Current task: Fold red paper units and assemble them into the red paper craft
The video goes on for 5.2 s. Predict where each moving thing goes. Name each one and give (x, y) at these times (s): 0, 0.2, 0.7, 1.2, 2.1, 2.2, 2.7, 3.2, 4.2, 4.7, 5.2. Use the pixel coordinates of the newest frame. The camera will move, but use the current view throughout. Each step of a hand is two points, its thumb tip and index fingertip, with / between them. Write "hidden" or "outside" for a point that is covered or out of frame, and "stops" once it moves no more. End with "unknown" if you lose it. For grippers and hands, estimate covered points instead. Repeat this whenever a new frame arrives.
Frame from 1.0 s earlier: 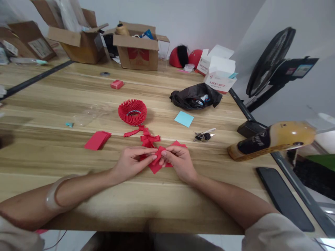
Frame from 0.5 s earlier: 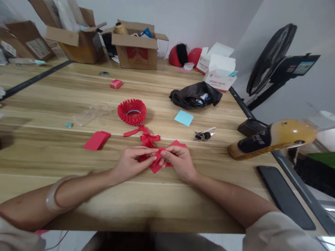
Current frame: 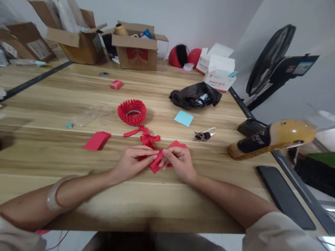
left hand: (155, 157)/(160, 154) (154, 155)/(159, 153) (156, 156)/(158, 155) (154, 155)/(157, 156) (153, 156)/(154, 158) (153, 156)/(154, 158) (156, 160)/(154, 163) (155, 160)/(157, 158) (154, 158)/(157, 159) (153, 159)/(153, 163) (153, 160)/(153, 164)
right hand: (163, 150)/(162, 159) (160, 153)/(160, 159) (163, 150)/(164, 157) (156, 158)/(158, 165) (161, 160)/(160, 162) (160, 162)/(156, 164) (156, 164)/(154, 161) (160, 158)/(159, 156) (159, 159)/(160, 157) (161, 159)/(161, 160) (160, 162)/(161, 161)

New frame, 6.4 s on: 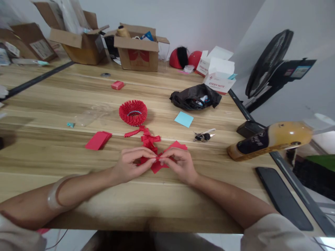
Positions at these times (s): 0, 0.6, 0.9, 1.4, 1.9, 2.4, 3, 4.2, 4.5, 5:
red folding paper: (158, 158) (158, 159) (159, 160) (154, 150) hidden hidden hidden hidden hidden hidden
red folding paper: (157, 167) (157, 167) (157, 167) (159, 163) (160, 160) (158, 157) (156, 163) (157, 160) stops
left hand: (155, 159)/(156, 161) (155, 158)/(157, 160) (157, 162)/(158, 163) (151, 153)/(152, 156) (151, 150)/(156, 145) (154, 154)/(155, 155) (157, 159)/(155, 161) (156, 157)/(159, 156) stops
right hand: (160, 159)/(160, 162) (160, 160)/(161, 160) (162, 161)/(163, 166) (154, 171)/(157, 159) (165, 155)/(160, 154) (165, 155)/(164, 154) (157, 164)/(158, 162) (162, 154)/(161, 157) stops

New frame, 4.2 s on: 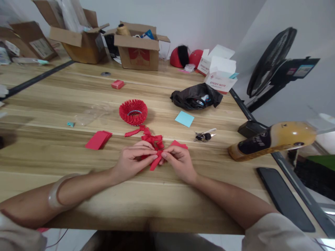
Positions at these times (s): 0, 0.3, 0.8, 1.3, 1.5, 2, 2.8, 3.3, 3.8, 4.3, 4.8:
right hand: (162, 154)/(162, 157) (162, 153)/(162, 158) (161, 154)/(160, 157) (163, 153)/(161, 158) (159, 157)/(160, 161) (163, 152)/(165, 158) (155, 163)/(155, 167) (163, 156)/(161, 161) (161, 158)/(160, 160) (156, 162)/(156, 157) (159, 159)/(160, 156)

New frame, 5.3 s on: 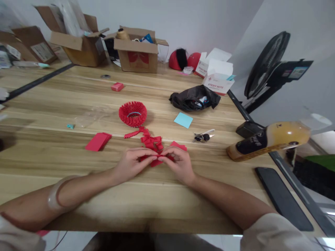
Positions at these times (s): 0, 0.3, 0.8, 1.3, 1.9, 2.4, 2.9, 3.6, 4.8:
right hand: (159, 158)/(161, 157) (159, 158)/(160, 156) (159, 159)/(159, 157) (159, 158)/(159, 158) (159, 158)/(159, 157) (160, 158)/(160, 157) (161, 157)/(160, 157) (160, 157)/(159, 158) (167, 154)/(163, 156)

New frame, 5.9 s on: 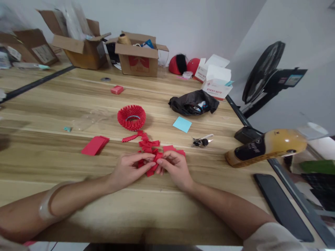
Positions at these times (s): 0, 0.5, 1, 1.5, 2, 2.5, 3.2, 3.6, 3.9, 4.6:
right hand: (158, 160)/(161, 162) (159, 157)/(161, 163) (159, 157)/(161, 163) (161, 155)/(161, 161) (155, 163)/(157, 169) (154, 162)/(156, 167) (160, 161)/(158, 164) (159, 163)/(156, 166) (158, 166)/(153, 169) (159, 162)/(160, 160)

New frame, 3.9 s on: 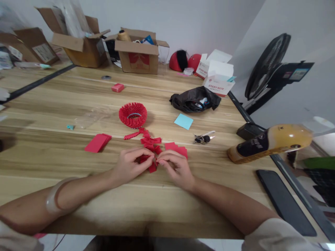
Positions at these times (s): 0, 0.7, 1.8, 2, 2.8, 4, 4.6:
right hand: (160, 162)/(155, 165) (161, 158)/(162, 156) stops

